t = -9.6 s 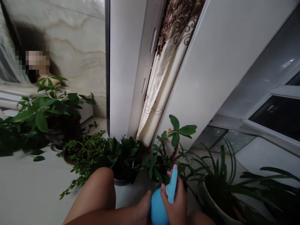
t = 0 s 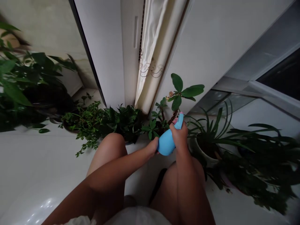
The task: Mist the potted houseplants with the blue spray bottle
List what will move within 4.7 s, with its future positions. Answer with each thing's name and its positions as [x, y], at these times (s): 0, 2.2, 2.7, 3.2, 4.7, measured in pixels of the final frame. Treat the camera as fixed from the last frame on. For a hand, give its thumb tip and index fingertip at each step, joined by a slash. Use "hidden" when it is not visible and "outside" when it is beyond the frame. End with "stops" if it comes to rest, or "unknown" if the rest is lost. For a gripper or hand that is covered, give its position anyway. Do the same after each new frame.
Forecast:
blue spray bottle: [169, 140] [166, 137] [169, 135] [172, 143] [179, 169]
right hand: [172, 123]/[175, 119] [169, 122]/[173, 116] [173, 122]/[179, 115] [176, 127]/[177, 122] [179, 150]/[178, 143]

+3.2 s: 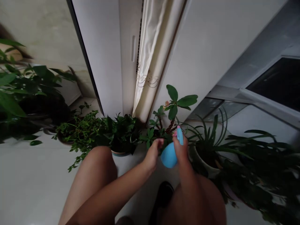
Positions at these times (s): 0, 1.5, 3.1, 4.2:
blue spray bottle: [171, 153] [179, 181] [139, 157] [151, 156]
left hand: [155, 143]/[162, 146] [153, 176]/[156, 173] [147, 143]/[147, 132] [159, 139]/[162, 128]
right hand: [174, 136]/[175, 131] [178, 160]/[177, 152] [147, 157]/[140, 158] [160, 159]/[152, 162]

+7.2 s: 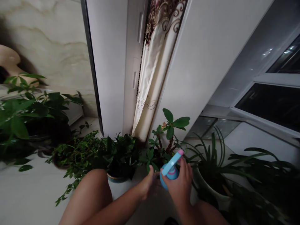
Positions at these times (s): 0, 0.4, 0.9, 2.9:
blue spray bottle: [170, 172] [162, 177] [158, 180] [160, 163]
left hand: [151, 163]/[166, 172] [152, 173]/[162, 181] [146, 176]/[156, 183] [150, 165]/[157, 169]
right hand: [163, 168]/[180, 156] [163, 166]/[166, 155] [161, 167]/[163, 161] [160, 149]/[164, 143]

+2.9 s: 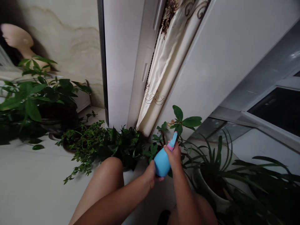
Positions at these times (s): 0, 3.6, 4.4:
blue spray bottle: [164, 159] [173, 164] [187, 153]
left hand: [153, 160]/[160, 165] [162, 159]/[164, 167] [168, 147]/[169, 143]
right hand: [166, 146]/[169, 141] [182, 151]/[183, 147] [205, 143]/[199, 133]

